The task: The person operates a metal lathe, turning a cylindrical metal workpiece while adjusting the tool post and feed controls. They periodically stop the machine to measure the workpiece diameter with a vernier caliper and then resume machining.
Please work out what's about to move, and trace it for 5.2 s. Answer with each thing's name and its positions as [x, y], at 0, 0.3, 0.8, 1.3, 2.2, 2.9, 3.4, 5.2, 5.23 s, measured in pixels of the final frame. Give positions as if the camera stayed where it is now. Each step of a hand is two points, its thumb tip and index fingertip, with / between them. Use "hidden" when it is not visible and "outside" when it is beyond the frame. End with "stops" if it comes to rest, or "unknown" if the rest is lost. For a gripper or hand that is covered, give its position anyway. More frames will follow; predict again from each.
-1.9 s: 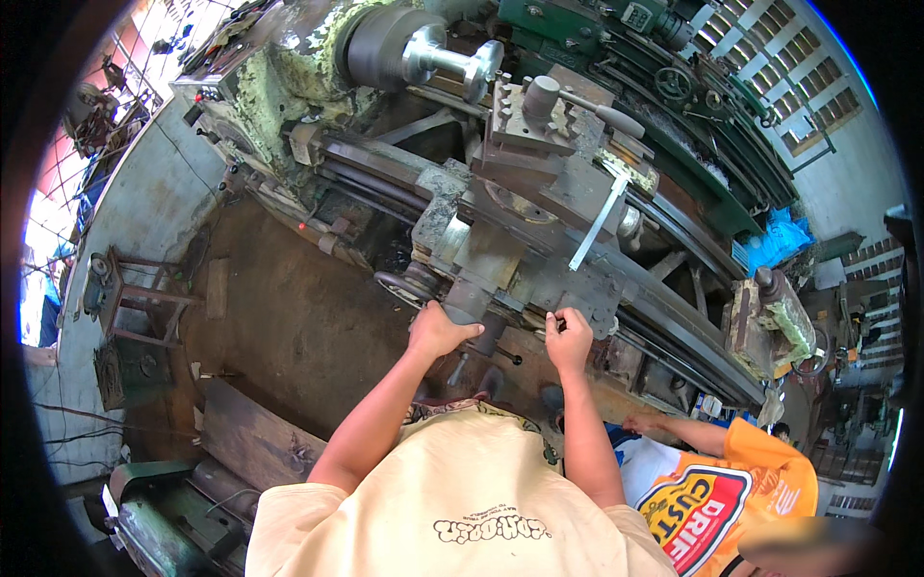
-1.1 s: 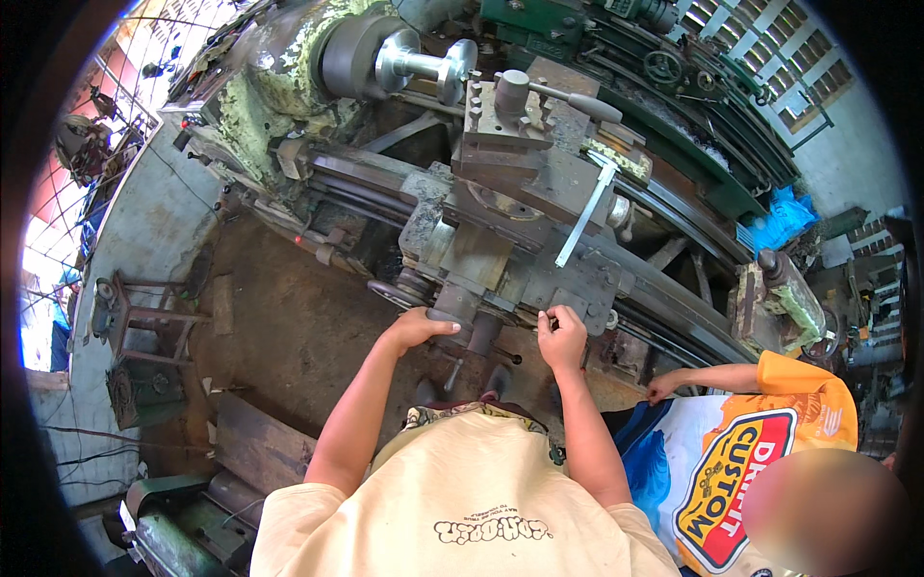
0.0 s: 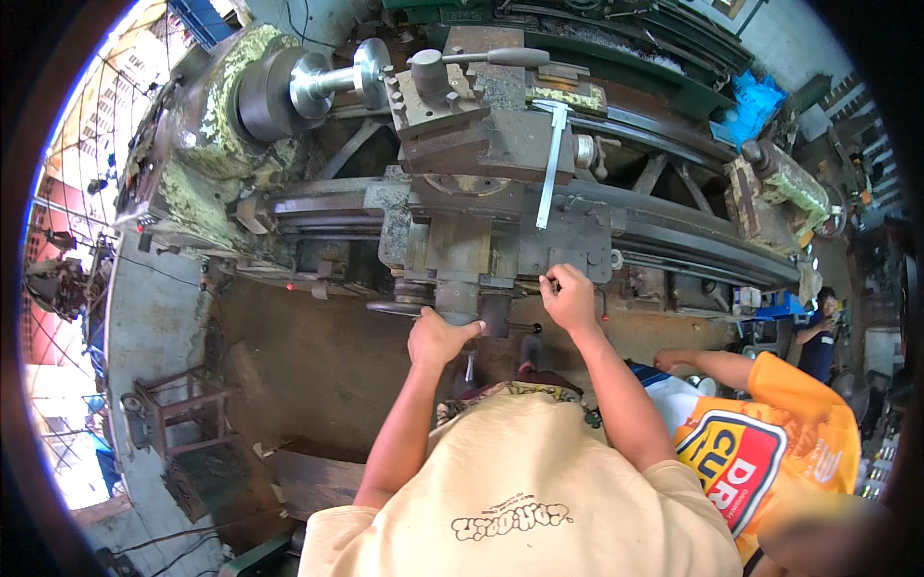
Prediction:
left hand: [481, 329]/[429, 317] [459, 318]/[453, 313] [455, 318]/[456, 313] [464, 322]/[450, 316] [476, 324]/[432, 316] [468, 320]/[443, 315] [470, 320]/[445, 315] [471, 321]/[438, 314] [471, 321]/[437, 314]
right hand: [544, 280]/[552, 280] [545, 276]/[553, 275] [544, 277]/[552, 277] [542, 280]/[550, 280] [540, 282]/[548, 282] [542, 281]/[551, 282] [574, 293]/[572, 297] [533, 319]/[530, 320] [536, 317]/[531, 319]

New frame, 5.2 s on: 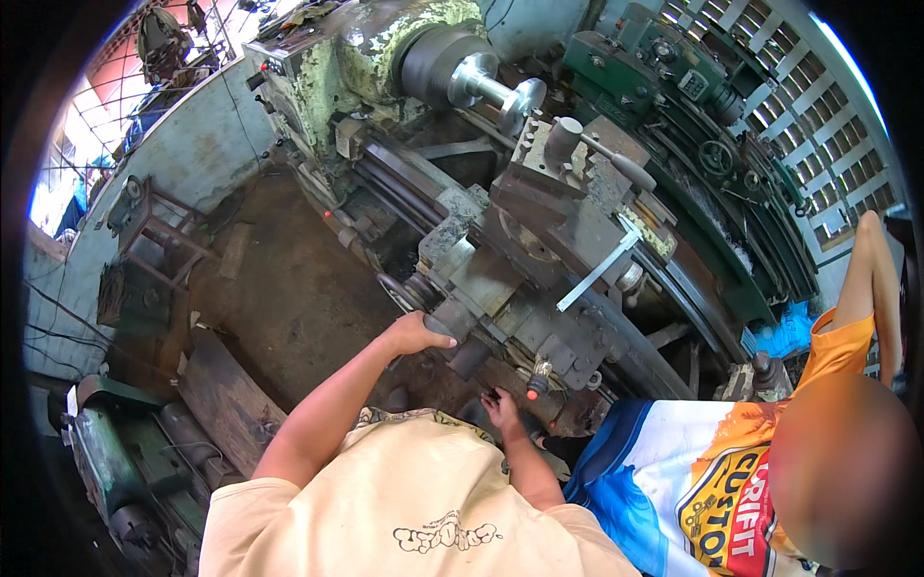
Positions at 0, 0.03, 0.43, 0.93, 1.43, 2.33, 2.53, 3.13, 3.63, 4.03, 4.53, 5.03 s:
left hand: [452, 345]/[429, 323] [452, 346]/[428, 323] [456, 350]/[422, 322] [449, 346]/[425, 324] [452, 345]/[428, 327] [454, 356]/[420, 324] [452, 350]/[425, 327] [458, 358]/[423, 321] [445, 363]/[459, 336] [428, 373]/[423, 316] [419, 376]/[407, 375] [429, 366]/[426, 362]
right hand: [495, 387]/[491, 386] [498, 386]/[492, 386] [502, 387]/[495, 390] [502, 386]/[493, 388] [501, 386]/[493, 390] [500, 388]/[491, 392] [499, 388]/[491, 392] [511, 390]/[504, 397] [503, 400]/[501, 405] [517, 430]/[519, 434] [539, 428]/[546, 424] [545, 401]/[552, 409]

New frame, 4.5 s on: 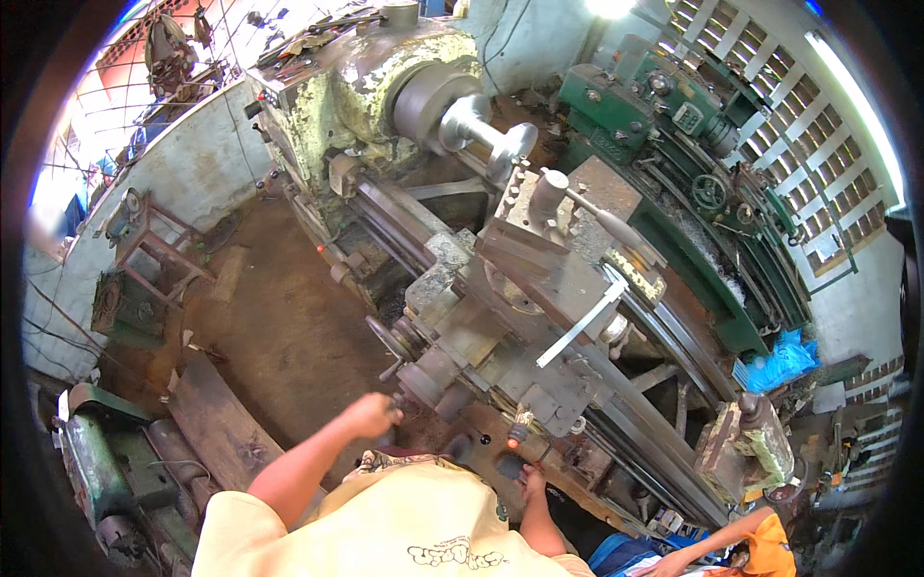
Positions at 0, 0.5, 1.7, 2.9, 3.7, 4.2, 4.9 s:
steel vernier caliper: [586, 320] [586, 320] [586, 320] [584, 324] [653, 210] [582, 183] [584, 199]
cross-slide crank with round dial: [420, 382] [427, 377] [413, 380] [433, 361] stops
left hand: [404, 417]/[393, 415] [414, 409]/[411, 405] [391, 414]/[385, 414] [568, 369]/[557, 379] [617, 186]/[638, 178] [618, 238]/[623, 234] [608, 235]/[614, 239]
right hand: [524, 466]/[532, 462] [531, 440]/[537, 448] [538, 452]/[536, 461] [644, 360]/[648, 354] [708, 269]/[694, 269] [644, 246]/[641, 251] [654, 263]/[649, 268]

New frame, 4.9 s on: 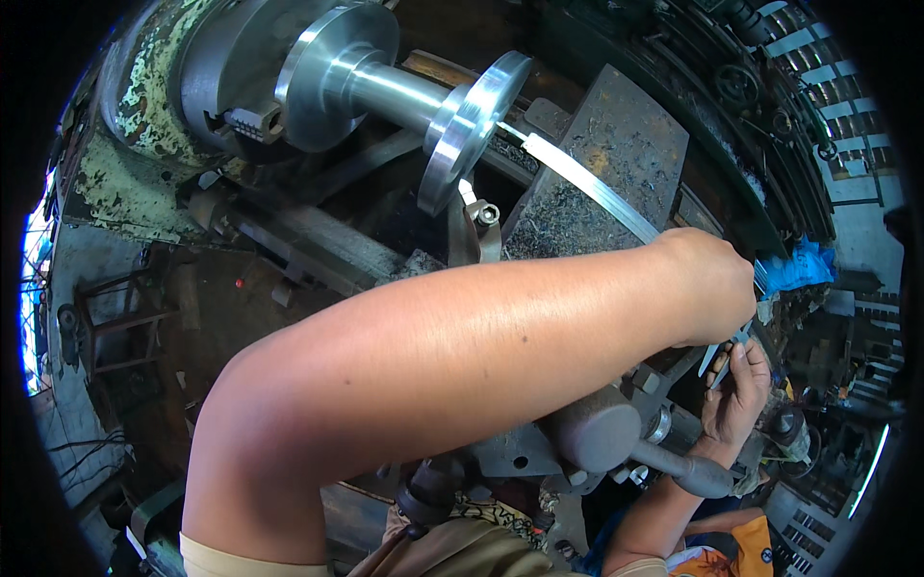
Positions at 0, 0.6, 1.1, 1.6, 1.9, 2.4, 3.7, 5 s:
steel vernier caliper: [650, 231] [653, 242] [653, 237] [674, 235] [677, 236] [675, 231] [655, 209] [635, 106]
left hand: [689, 321]/[694, 313] [692, 337]/[696, 316] [690, 355]/[709, 320] [698, 346]/[714, 307] [699, 343]/[714, 303] [701, 337]/[712, 297] [660, 304]/[652, 234] unknown
right hand: [740, 342]/[731, 345] [738, 339]/[725, 341] [736, 338]/[715, 329] [729, 326]/[719, 319] [726, 324]/[717, 322] [732, 316]/[723, 313] [725, 320]/[716, 300] [790, 449]/[807, 425]

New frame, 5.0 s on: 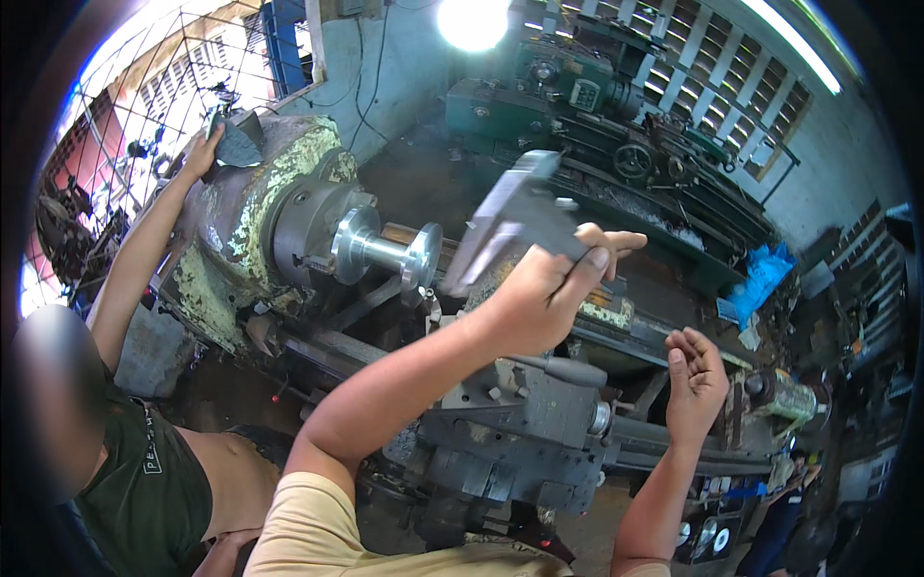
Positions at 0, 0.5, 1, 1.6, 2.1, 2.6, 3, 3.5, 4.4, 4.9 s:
steel vernier caliper: [527, 224] [485, 415] [485, 432] [494, 436] [497, 439] [499, 450] [498, 466] [511, 465] [507, 467] [657, 423]
left hand: [612, 254]/[612, 271] [561, 430]/[592, 448] [566, 454]/[595, 470] [574, 459]/[604, 475] [582, 466]/[611, 478] [585, 477]/[611, 491] [587, 485]/[617, 503] [598, 498]/[623, 511] [592, 501]/[618, 516] [611, 490]/[602, 481]
right hand: [677, 352]/[686, 332] [613, 452]/[649, 417] [612, 470]/[648, 435] [618, 472]/[653, 440] [622, 477]/[656, 445] [623, 488]/[658, 454] unknown

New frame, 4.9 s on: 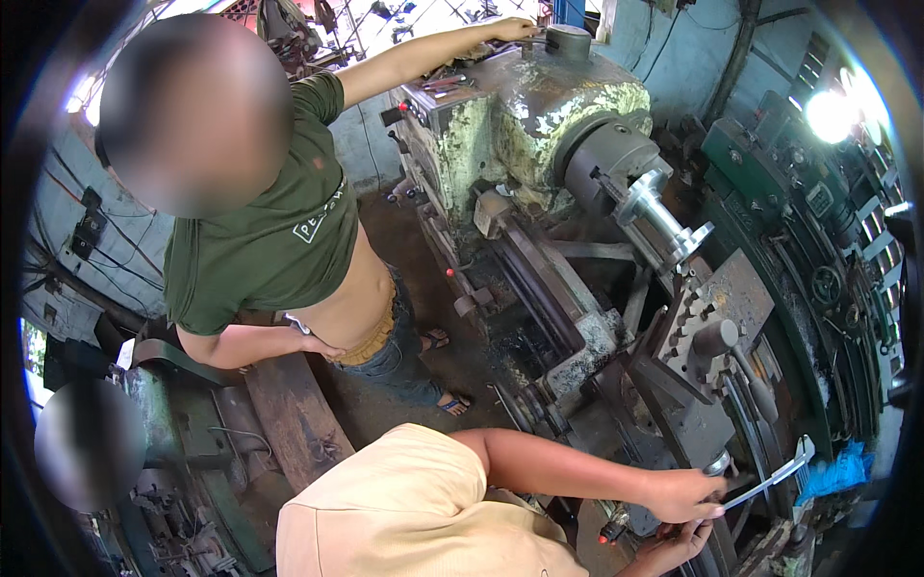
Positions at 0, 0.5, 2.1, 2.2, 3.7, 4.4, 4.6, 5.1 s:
steel vernier caliper: [765, 483] [710, 460] [700, 451] stops
cross-slide crank with round dial: hidden [559, 464] [514, 473] [515, 474] [520, 482] [525, 478] stops
left hand: [718, 509]/[708, 503] [648, 503]/[641, 508] [504, 383]/[485, 384] [505, 384]/[484, 384] [505, 389]/[493, 395] [503, 388]/[494, 395] stops
right hand: [702, 508]/[699, 504] [684, 474]/[682, 468] [479, 497]/[484, 478] [475, 492]/[484, 476] [523, 494]/[537, 496] [511, 471]/[565, 485] [521, 470]/[558, 480] [520, 467]/[560, 480]

